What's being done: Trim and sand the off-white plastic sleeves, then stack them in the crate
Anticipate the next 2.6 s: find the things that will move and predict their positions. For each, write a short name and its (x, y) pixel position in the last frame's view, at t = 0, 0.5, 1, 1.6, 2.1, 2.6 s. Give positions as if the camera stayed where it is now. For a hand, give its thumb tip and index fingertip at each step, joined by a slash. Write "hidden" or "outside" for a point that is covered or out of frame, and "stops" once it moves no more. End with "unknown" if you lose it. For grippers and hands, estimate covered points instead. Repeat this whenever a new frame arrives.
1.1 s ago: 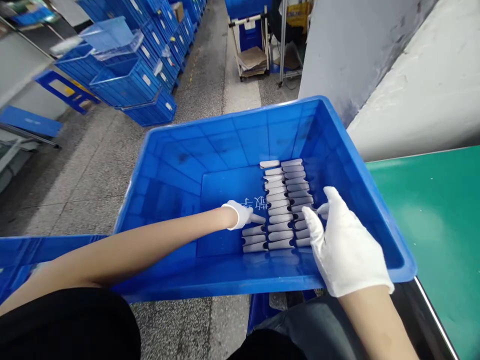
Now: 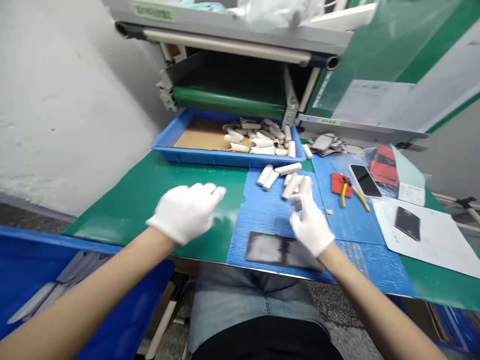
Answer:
off-white plastic sleeve: hidden (265, 173) (258, 224) (258, 242) (261, 245) hidden
off-white plastic sleeve: hidden (297, 183) (318, 223) (311, 247) (304, 251) (329, 265)
left hand: (212, 202)/(222, 191) (274, 181)/(266, 174) (260, 231)/(249, 228) (264, 247)/(260, 236) (263, 255)/(264, 238) unknown
right hand: (293, 212)/(289, 202) (299, 191)/(303, 183) (316, 226)/(313, 229) (308, 252)/(305, 245) (311, 259)/(310, 255) (328, 269)/(325, 258)

